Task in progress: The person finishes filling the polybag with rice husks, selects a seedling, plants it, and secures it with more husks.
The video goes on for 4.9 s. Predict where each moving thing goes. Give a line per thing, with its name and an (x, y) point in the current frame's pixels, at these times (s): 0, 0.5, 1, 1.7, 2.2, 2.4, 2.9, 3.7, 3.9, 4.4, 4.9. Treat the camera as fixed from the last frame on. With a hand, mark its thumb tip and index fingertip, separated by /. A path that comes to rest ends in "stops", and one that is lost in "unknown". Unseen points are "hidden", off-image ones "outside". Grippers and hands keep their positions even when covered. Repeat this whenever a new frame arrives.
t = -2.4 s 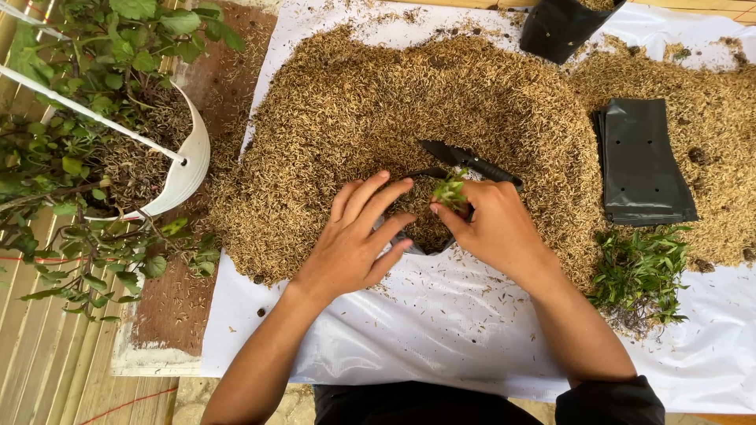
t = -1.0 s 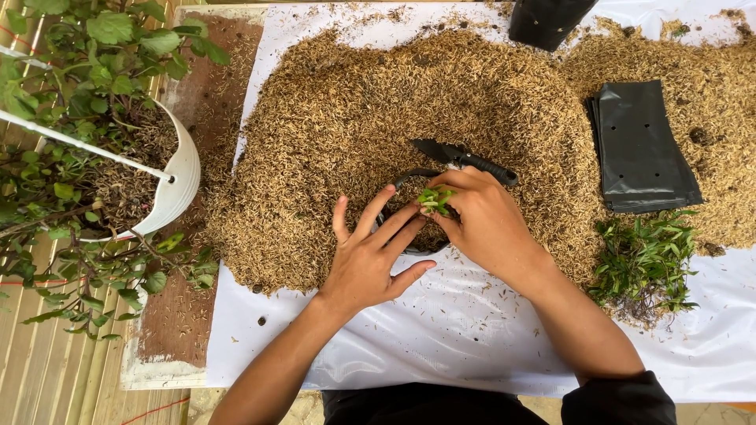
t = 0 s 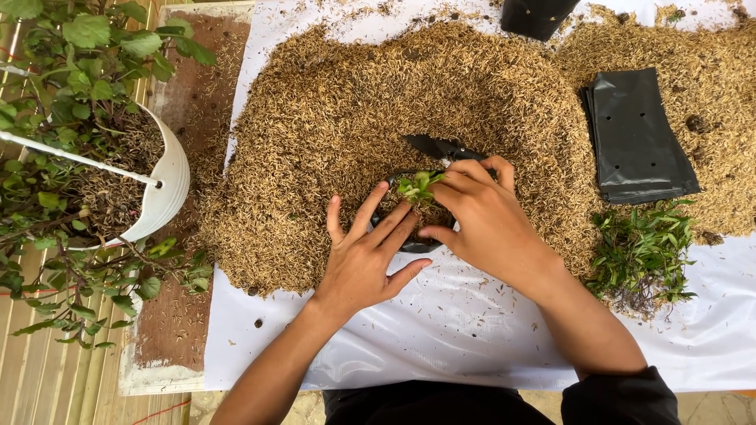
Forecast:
small green seedling: (417, 188) (403, 181) (417, 205) (423, 209) (420, 189) (404, 194) stops
black garden trowel: (446, 151) (446, 151) (446, 151) (446, 151) (446, 151) (446, 151) (448, 151) (447, 144) (460, 151) (469, 180) (526, 195)
left hand: (430, 260)/(416, 217) (428, 259)/(405, 227) (424, 258)/(398, 200) (421, 255)/(411, 216) (414, 253)/(405, 241) (412, 262)/(396, 242) (398, 246)/(387, 238) (407, 269)/(393, 206) (412, 272)/(390, 201) (416, 274)/(389, 194) (421, 274)/(392, 214)
right hand: (426, 232)/(430, 199) (422, 226)/(426, 208) (408, 232)/(422, 201) (431, 218)/(426, 213) (427, 212)/(425, 207) (430, 226)/(425, 181) (467, 184)/(468, 162) (479, 165)/(479, 149) (509, 170)/(508, 151) (552, 193)/(524, 165) (558, 244)/(563, 248)

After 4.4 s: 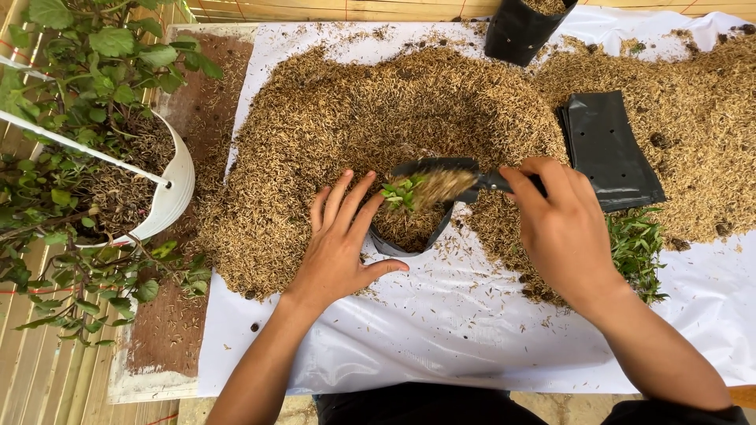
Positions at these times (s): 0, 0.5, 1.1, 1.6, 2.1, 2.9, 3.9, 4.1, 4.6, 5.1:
black garden trowel: (458, 179) (511, 196) (519, 279) (454, 172) (435, 157) (486, 224) (530, 112) (522, 115) (524, 143) (479, 187)
left hand: (411, 268)/(385, 193) (415, 268)/(388, 212) (414, 263)/(386, 210) (414, 265)/(386, 211) (409, 268)/(384, 202) (392, 253)/(388, 247) (411, 267)/(399, 213) (405, 264)/(399, 216) (407, 262)/(401, 221) (387, 246)/(389, 244)
right hand: (533, 192)/(507, 166) (540, 240)/(544, 246) (538, 325)/(552, 321) (477, 194)/(477, 185) (466, 170)/(459, 154) (547, 230)/(526, 209) (546, 191)/(533, 193) (491, 205)/(480, 180) (445, 195)/(450, 171) (423, 227)/(419, 207)

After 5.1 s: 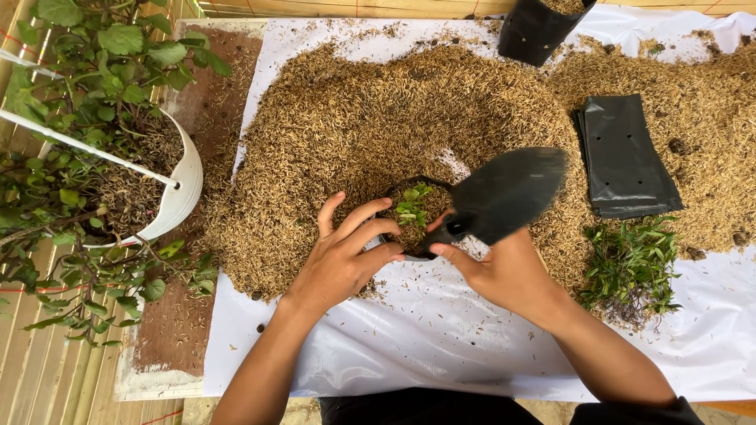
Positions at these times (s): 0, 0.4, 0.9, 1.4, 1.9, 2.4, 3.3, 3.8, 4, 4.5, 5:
black garden trowel: (496, 201) (542, 174) (513, 134) (446, 117) (413, 127) (501, 158) (453, 195) (458, 184) (508, 200) (529, 174) (442, 121)
left hand: (399, 257)/(400, 255) (410, 272)/(400, 214) (405, 269)/(374, 180) (404, 270)/(372, 185) (403, 270)/(371, 187) (403, 265)/(400, 234) (387, 248)/(391, 248) (391, 253)/(391, 247) (406, 268)/(394, 221) (412, 266)/(415, 225) (422, 272)/(422, 221)
right hand: (437, 241)/(433, 221) (463, 208)/(463, 192) (454, 179)/(452, 158) (411, 175)/(405, 159) (392, 192)/(378, 174) (447, 202)/(445, 177) (408, 238)/(407, 213) (405, 217)/(402, 199) (445, 235)/(444, 214) (451, 209)/(454, 190) (414, 186)/(402, 163)

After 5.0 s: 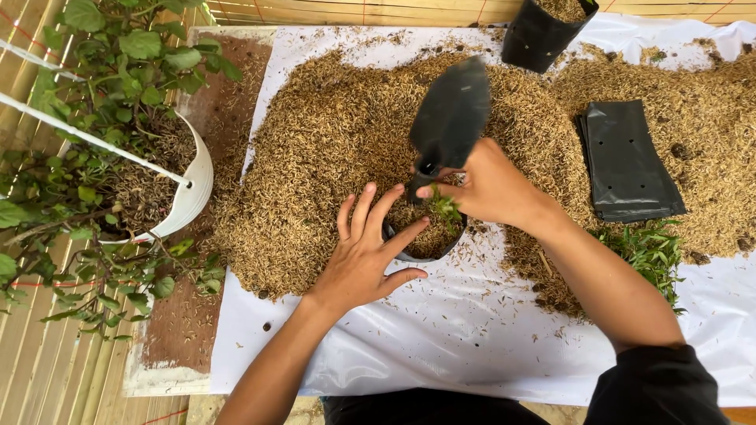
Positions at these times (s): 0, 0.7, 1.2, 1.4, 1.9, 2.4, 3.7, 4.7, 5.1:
black garden trowel: (448, 124) (528, 162) (541, 182) (528, 185) (494, 205) (540, 181) (437, 149) (471, 171) (571, 112)
left hand: (428, 271)/(427, 221) (419, 262)/(416, 227) (419, 258)/(420, 237) (416, 258)/(416, 244) (413, 261)/(413, 257) (420, 265)/(417, 227) (413, 246)/(403, 215) (429, 266)/(415, 205) (429, 268)/(418, 210)
right hand: (420, 187)/(408, 165) (457, 217)/(457, 188) (470, 217)/(473, 192) (462, 227)/(462, 202) (436, 251)/(432, 230) (546, 234)/(544, 220) (474, 164)/(465, 155) (531, 195)/(524, 170) (511, 174)/(500, 156)

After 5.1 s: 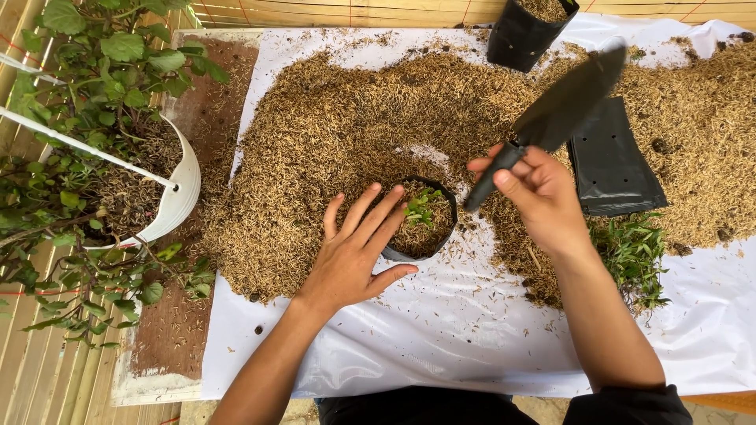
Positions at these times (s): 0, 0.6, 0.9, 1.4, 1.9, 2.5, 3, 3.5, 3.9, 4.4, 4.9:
black garden trowel: (555, 112) (454, 142) (424, 130) (512, 141) (526, 202) (478, 205) (431, 172) (484, 219) (511, 182) (476, 144) (498, 163)
open black polybag with husks: (416, 220) (416, 220) (412, 226) (410, 224) (408, 222) (397, 222) (393, 226) (401, 220) stops
left hand: (419, 268)/(407, 210) (411, 268)/(394, 225) (377, 257)/(387, 253) (399, 275)/(391, 197) (394, 263)/(398, 220) (391, 270)/(369, 183) (392, 266)/(369, 184) (391, 263)/(381, 196) (395, 262)/(397, 215) (390, 260)/(388, 220) (394, 263)/(396, 235)
right hand: (497, 174)/(486, 156) (411, 186)/(398, 167) (402, 182)/(388, 169) (453, 205)/(444, 185) (445, 237)/(442, 213) (412, 235)/(415, 213) (374, 202)/(378, 186) (419, 247)/(416, 226) (434, 215)/(433, 193) (415, 183)/(413, 162) (434, 210)/(432, 185)

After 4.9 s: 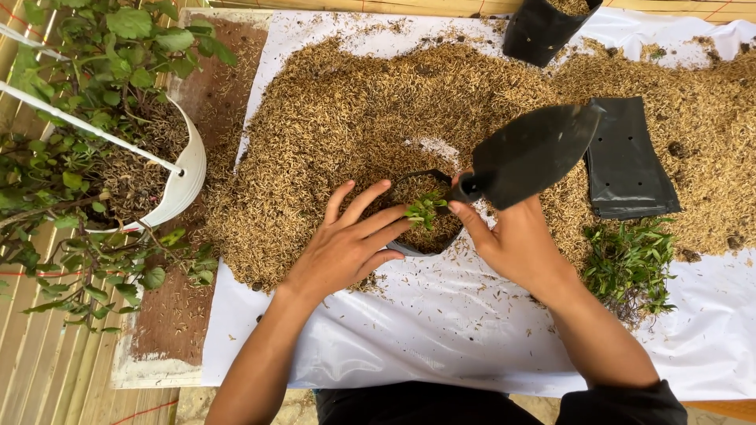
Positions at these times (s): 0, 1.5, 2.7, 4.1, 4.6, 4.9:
black garden trowel: (526, 158) (478, 121) (503, 169) (469, 190) stops
left hand: (410, 257)/(412, 228) (387, 244)/(393, 238) (417, 274)/(385, 191) (417, 271)/(389, 183) (419, 271)/(419, 224) (424, 271)/(424, 245)
right hand: (455, 204)/(454, 178) (444, 174)/(438, 147) (519, 227)/(521, 216) (515, 221)/(514, 205) (499, 233)/(508, 227) (494, 226)/(493, 213)

